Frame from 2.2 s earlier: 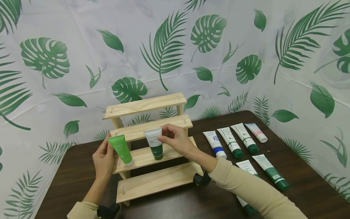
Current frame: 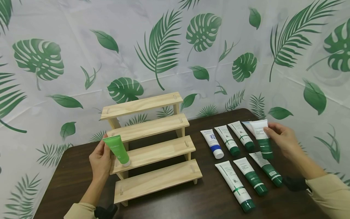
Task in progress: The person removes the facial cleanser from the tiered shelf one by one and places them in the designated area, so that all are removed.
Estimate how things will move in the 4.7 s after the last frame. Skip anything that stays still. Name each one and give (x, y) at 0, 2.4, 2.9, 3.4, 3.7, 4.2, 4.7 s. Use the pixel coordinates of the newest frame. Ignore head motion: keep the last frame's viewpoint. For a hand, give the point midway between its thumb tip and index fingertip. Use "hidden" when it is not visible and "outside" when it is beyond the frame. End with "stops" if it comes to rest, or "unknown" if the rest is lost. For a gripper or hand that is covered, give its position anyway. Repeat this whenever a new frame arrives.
white and dark green cleanser tube: (263, 139) hidden hidden (282, 162) stops

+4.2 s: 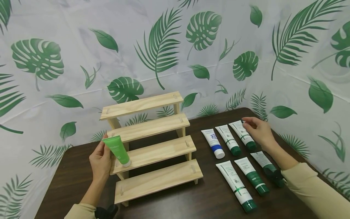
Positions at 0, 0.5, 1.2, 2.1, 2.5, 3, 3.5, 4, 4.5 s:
right hand: (245, 122) (203, 119) (165, 126) (131, 136) (125, 138) (121, 139) stops

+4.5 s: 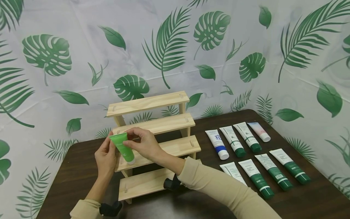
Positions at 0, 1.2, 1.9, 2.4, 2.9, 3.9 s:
lime green cleanser tube: (123, 147) (157, 142) (200, 138) (221, 139) (249, 140) (292, 148)
right hand: (125, 139) (160, 132) (203, 126) (225, 126) (252, 126) (291, 133)

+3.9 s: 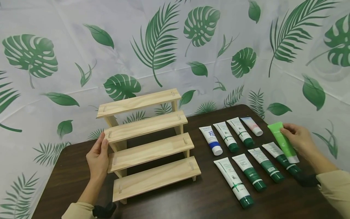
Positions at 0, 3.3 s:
lime green cleanser tube: (283, 142) (292, 153)
right hand: (282, 127) (287, 133)

